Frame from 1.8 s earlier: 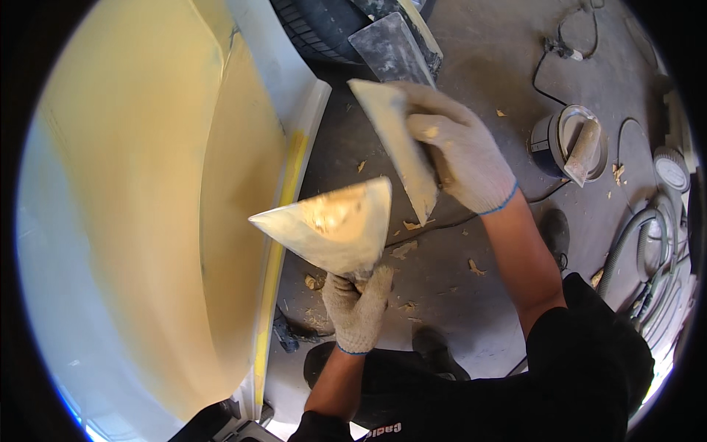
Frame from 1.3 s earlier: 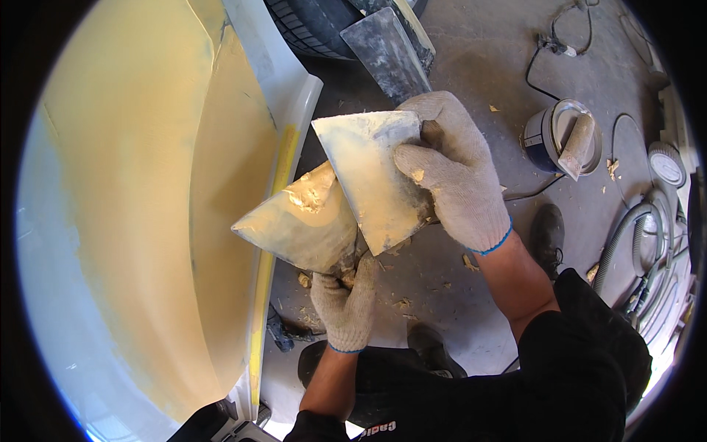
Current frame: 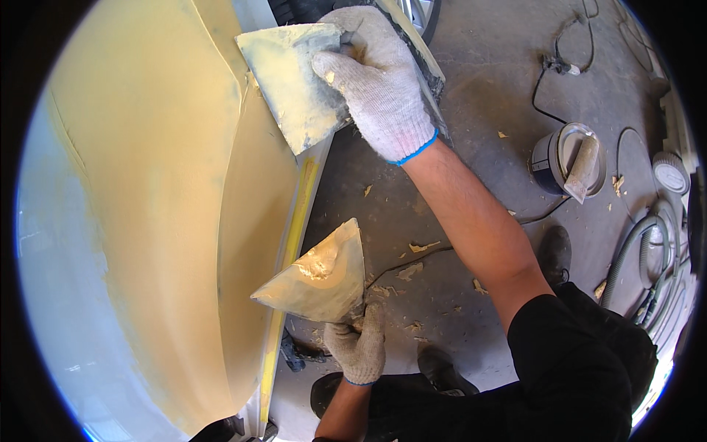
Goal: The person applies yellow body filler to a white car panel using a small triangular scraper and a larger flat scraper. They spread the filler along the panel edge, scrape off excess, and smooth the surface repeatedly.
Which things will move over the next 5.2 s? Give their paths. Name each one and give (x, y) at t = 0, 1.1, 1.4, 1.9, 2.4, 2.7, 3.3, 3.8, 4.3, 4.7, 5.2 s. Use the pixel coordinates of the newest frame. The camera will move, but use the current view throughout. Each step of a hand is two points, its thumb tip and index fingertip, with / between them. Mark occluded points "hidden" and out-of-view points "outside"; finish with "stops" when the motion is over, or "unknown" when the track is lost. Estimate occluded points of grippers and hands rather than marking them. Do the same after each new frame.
flat rectangular scraper: (296, 82) (287, 83) (296, 69) (288, 69) (298, 64) (287, 79) (291, 75) (301, 72) (288, 87) (289, 84) (313, 89)
right hand: (312, 63)/(314, 35) (302, 66)/(302, 40) (313, 52)/(316, 22) (301, 53)/(304, 24) (309, 50)/(313, 22) (299, 60)/(299, 34) (305, 59)/(310, 30) (312, 56)/(316, 28) (308, 70)/(308, 39) (304, 68)/(305, 40) (332, 72)/(331, 44)

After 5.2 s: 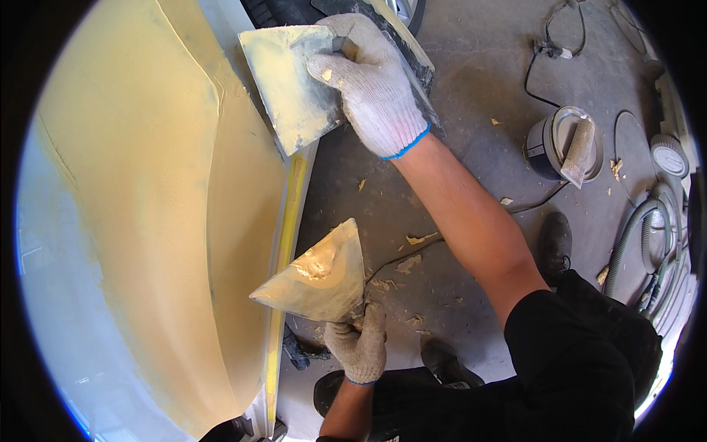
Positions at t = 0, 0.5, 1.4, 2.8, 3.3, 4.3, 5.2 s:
flat rectangular scraper: (293, 85) (289, 96) (279, 85) (276, 90) (284, 89) (287, 76) (284, 87)
right hand: (311, 67)/(308, 38) (307, 79)/(304, 49) (297, 68)/(293, 40) (289, 73)/(283, 50) (298, 73)/(293, 47) (303, 62)/(301, 37) (301, 73)/(297, 46)

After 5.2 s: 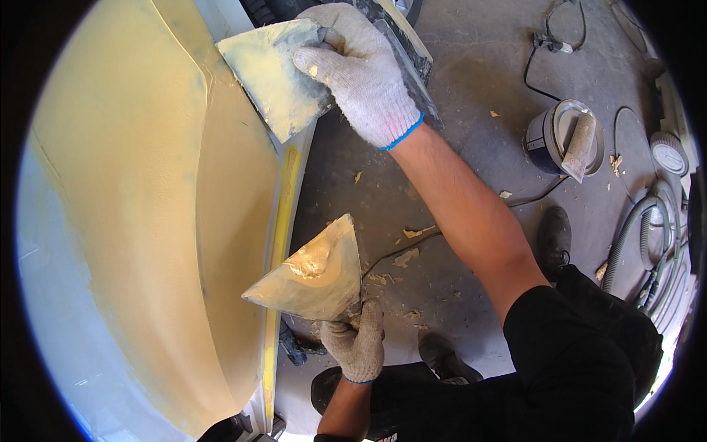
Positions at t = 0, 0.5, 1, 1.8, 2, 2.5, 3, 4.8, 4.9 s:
triangular putty knife with yellow filler: (315, 274) (314, 276) (313, 277) (394, 257) (373, 269) (385, 255) (402, 265) stops
flat rectangular scraper: (276, 76) (305, 88) (305, 134) (428, 182) (412, 211) (440, 255) (362, 161) (278, 236) (276, 240)
left hand: (372, 302)/(356, 293) (372, 304)/(355, 293) (370, 303)/(353, 296) (408, 303)/(402, 286) (405, 306)/(401, 289) (404, 305)/(396, 304) (400, 297)/(384, 286) (381, 314)/(374, 293) (381, 313)/(373, 292)
right hand: (294, 61)/(290, 34) (322, 64)/(319, 41) (309, 100)/(300, 85) (442, 185)/(422, 160) (431, 196)/(405, 165) (411, 249)/(378, 214) (380, 166)/(383, 152) (296, 245)/(290, 233) (297, 251)/(289, 241)

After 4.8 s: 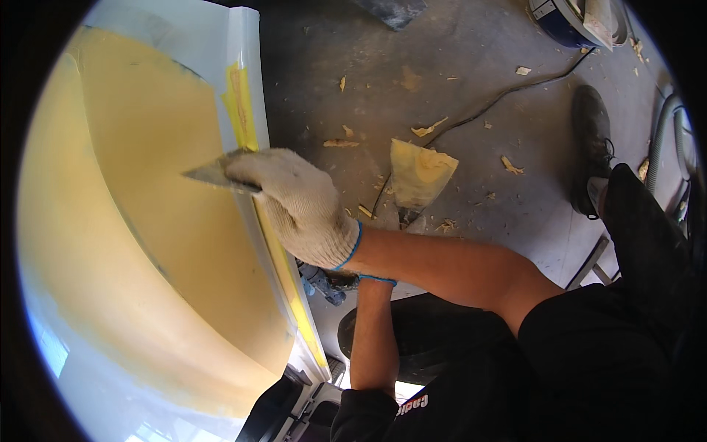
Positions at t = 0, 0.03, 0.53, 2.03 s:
flat rectangular scraper: (224, 175) (225, 181) (248, 123) (254, 117)
right hand: (251, 178)/(238, 167) (256, 186)/(241, 176) (272, 117)/(256, 106) (273, 111)/(264, 102)

